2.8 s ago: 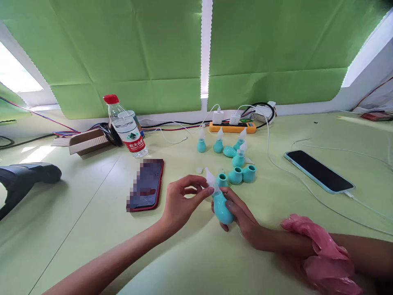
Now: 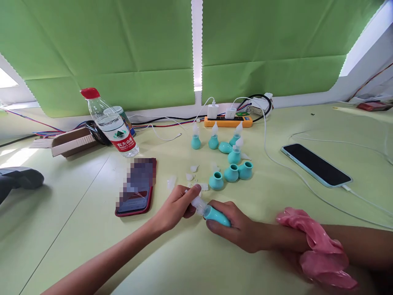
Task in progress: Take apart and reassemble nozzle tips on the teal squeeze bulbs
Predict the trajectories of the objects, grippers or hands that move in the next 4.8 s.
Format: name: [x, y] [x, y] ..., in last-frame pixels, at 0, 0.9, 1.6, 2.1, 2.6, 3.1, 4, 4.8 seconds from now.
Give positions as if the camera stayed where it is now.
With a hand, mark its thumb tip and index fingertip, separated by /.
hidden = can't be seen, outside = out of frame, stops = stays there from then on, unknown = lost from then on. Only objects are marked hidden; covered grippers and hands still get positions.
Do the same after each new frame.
teal squeeze bulb: [217, 216] [216, 221] [216, 166] [180, 162] stops
teal squeeze bulb: [213, 142] [213, 142] [213, 142] [213, 142] [213, 142] [200, 148] [180, 211] [188, 227]
white nozzle tip: [215, 128] [215, 128] [215, 128] [215, 128] [215, 128] [218, 130] [194, 192] hidden
clear plastic nozzle collar: [199, 204] [202, 216] hidden hidden hidden hidden hidden hidden
clear plastic nozzle collar: hidden hidden hidden hidden hidden [210, 138] [190, 197] [180, 201]
left hand: [199, 183]/[188, 207] [213, 203]/[195, 221] [201, 196]/[204, 179] [207, 194]/[207, 178] [206, 195]/[207, 180] [197, 199]/[187, 174] [188, 208]/[190, 197] [188, 207]/[193, 205]
right hand: [207, 221]/[215, 224] [208, 231]/[204, 229] [211, 175]/[208, 168] [178, 162]/[176, 155] [214, 134]/[214, 120] [205, 144]/[209, 138] [196, 180]/[201, 176] [188, 206]/[185, 205]

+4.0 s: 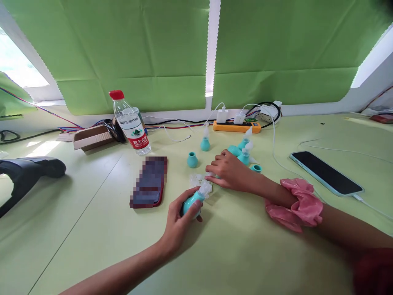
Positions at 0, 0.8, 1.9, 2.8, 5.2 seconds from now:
teal squeeze bulb: [192, 205] [199, 220] [193, 212] [202, 219] [218, 167]
clear plastic nozzle collar: [202, 193] [194, 195] [194, 192] [209, 172] hidden
left hand: [201, 202]/[202, 193] [201, 201]/[204, 200] [200, 200]/[200, 205] [213, 221]/[213, 212] [203, 216]/[211, 212]
right hand: [207, 178]/[212, 175] [202, 199]/[198, 198] [205, 177]/[205, 178] [210, 176]/[223, 179] unknown

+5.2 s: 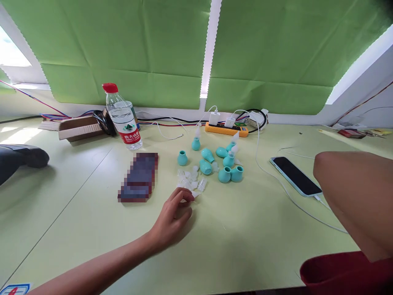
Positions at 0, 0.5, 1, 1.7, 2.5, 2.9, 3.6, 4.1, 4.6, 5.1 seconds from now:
teal squeeze bulb: [228, 161] [228, 161] [228, 161] [189, 216] [180, 207] [185, 210] [184, 212] [186, 212] stops
white nozzle tip: [235, 149] [235, 149] [235, 149] [190, 189] [193, 195] stops
clear plastic nozzle collar: hidden hidden hidden [189, 199] [183, 187] [185, 188] [185, 189] stops
left hand: [187, 210]/[195, 206] [186, 211]/[194, 206] [188, 215]/[199, 200] [180, 205]/[188, 192] [186, 194]/[186, 193] [184, 197]/[190, 196] [184, 198]/[189, 197] unknown

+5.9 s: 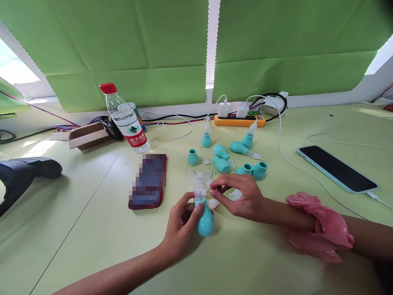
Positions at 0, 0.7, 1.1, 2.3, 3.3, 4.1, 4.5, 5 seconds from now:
teal squeeze bulb: [205, 220] [206, 222] [195, 213] [198, 213] [209, 230] [206, 222] [233, 176] [262, 157]
clear plastic nozzle collar: [200, 192] [203, 197] [189, 193] [203, 192] [210, 163] hidden hidden hidden
left hand: [203, 204]/[204, 199] [210, 209]/[207, 203] [196, 198]/[196, 197] [205, 205]/[203, 213] [221, 236]/[222, 221] [216, 227]/[198, 207] [211, 226]/[202, 206] [205, 220]/[209, 209]
right hand: [214, 195]/[210, 193] [213, 197]/[213, 201] [218, 191]/[218, 196] [214, 180]/[212, 183] [202, 167]/[215, 166] [215, 238]/[206, 215] [238, 177]/[239, 173] [259, 151]/[268, 155]

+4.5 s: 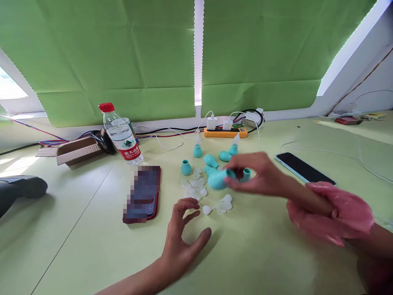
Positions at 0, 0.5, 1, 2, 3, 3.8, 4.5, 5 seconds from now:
teal squeeze bulb: [219, 179] [245, 164] [231, 166] stops
teal squeeze bulb: [225, 157] [225, 157] [225, 157] [217, 201] [195, 224] [195, 238] [199, 240] [202, 238]
white nozzle tip: hidden hidden hidden [237, 182] [205, 182] hidden hidden hidden
clear plastic nozzle collar: hidden hidden hidden [227, 190] [190, 203] [186, 210] [187, 211] [190, 213]
left hand: [206, 229]/[196, 211] [200, 225]/[203, 213] [200, 228]/[206, 220] [203, 231]/[192, 199] [193, 211]/[197, 211] [195, 218]/[197, 210] [187, 214]/[194, 209] [193, 216]/[196, 219]
right hand: [225, 181]/[226, 178] [243, 159]/[250, 162] [231, 161]/[234, 160] [220, 190]/[239, 191] [202, 184]/[208, 179] [197, 213]/[192, 212] [197, 214]/[192, 213] [198, 211]/[197, 213]

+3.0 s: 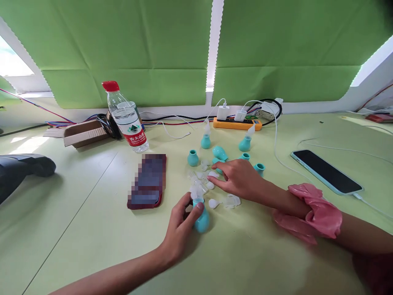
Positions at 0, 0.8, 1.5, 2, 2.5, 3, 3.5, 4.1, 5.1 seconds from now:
teal squeeze bulb: [201, 217] [200, 231] [204, 234] [208, 232] [205, 227] [203, 229] [207, 232] [200, 221] [272, 140]
clear plastic nozzle collar: [196, 195] [192, 203] [194, 204] [196, 206] [192, 201] [200, 204] [218, 217] [217, 175] hidden
left hand: [201, 204]/[204, 204] [202, 211]/[203, 203] [193, 206]/[201, 202] [200, 210]/[202, 212] [196, 203]/[196, 211] [204, 210]/[206, 218] [218, 231]/[218, 233] [214, 221]/[209, 222] [202, 215]/[209, 205]
right hand: [210, 176]/[216, 171] [207, 207]/[200, 206] [206, 209]/[199, 207] [206, 205]/[205, 207] [215, 184]/[214, 188] [206, 199]/[205, 194] [205, 223]/[227, 226] [208, 177]/[224, 180] [268, 135]/[273, 130]

